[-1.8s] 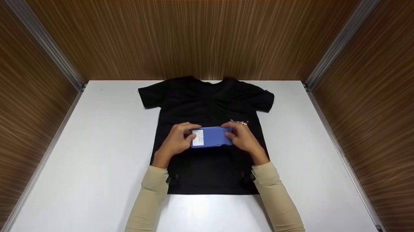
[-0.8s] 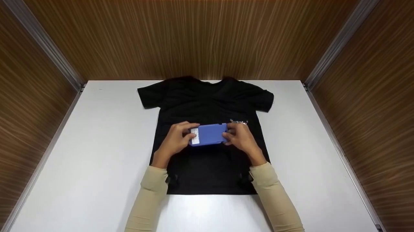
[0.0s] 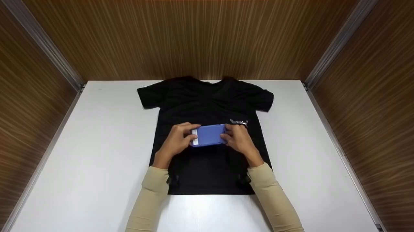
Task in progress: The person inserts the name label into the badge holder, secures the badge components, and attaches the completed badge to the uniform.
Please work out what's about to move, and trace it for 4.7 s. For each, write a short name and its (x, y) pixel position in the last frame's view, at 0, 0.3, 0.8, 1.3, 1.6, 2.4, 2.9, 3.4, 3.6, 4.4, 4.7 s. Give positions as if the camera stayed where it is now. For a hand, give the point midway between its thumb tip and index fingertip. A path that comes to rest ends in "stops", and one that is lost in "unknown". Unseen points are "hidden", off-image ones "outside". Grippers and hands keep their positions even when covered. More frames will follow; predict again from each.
blue badge holder: (208, 135) (208, 135) (206, 136) (206, 137) (206, 135) (204, 134) (201, 133) stops
metal badge clip with clear strap: (239, 122) (239, 122) (239, 122) (239, 122) (239, 122) (239, 122) (239, 122) (237, 123) (236, 124) (231, 125) (231, 127)
right hand: (224, 133) (223, 133) (220, 132) (221, 134) (221, 133) (219, 126) (244, 114) (243, 122) (243, 123) (237, 123) (237, 125)

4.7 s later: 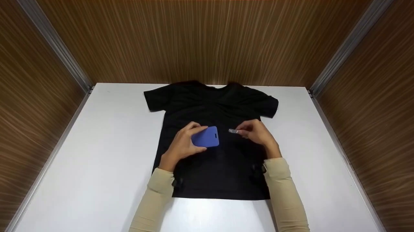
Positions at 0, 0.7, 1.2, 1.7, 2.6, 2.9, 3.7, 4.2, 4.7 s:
blue badge holder: (205, 137) (206, 137) (207, 139) (208, 140) (212, 146) (215, 151) (209, 155) stops
metal badge clip with clear strap: (236, 131) (229, 136) (226, 138) (224, 139) (219, 142) (217, 144) stops
left hand: (211, 136) (211, 137) (213, 138) (215, 139) (218, 137) (217, 137) (215, 145) stops
right hand: (241, 131) (233, 135) (229, 136) (228, 137) (225, 139) (222, 141) stops

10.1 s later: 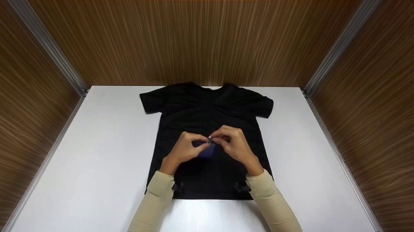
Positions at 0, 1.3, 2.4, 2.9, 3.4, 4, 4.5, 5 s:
blue badge holder: (205, 151) (205, 153) (198, 159) (200, 159) (206, 151) stops

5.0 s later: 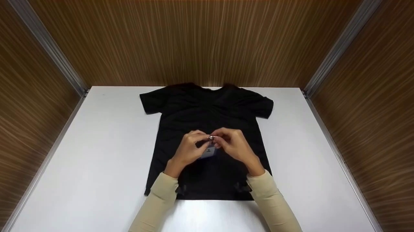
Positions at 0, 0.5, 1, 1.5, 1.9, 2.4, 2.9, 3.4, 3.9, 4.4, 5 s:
blue badge holder: (207, 151) (208, 152) (212, 153) (214, 157) stops

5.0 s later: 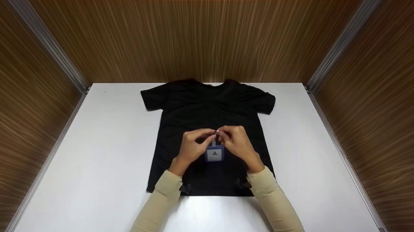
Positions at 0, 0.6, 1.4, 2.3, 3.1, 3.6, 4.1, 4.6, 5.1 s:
left hand: (218, 133) (217, 133) (216, 134) (216, 134) (216, 134) (216, 133) (215, 131) (214, 128) (215, 125)

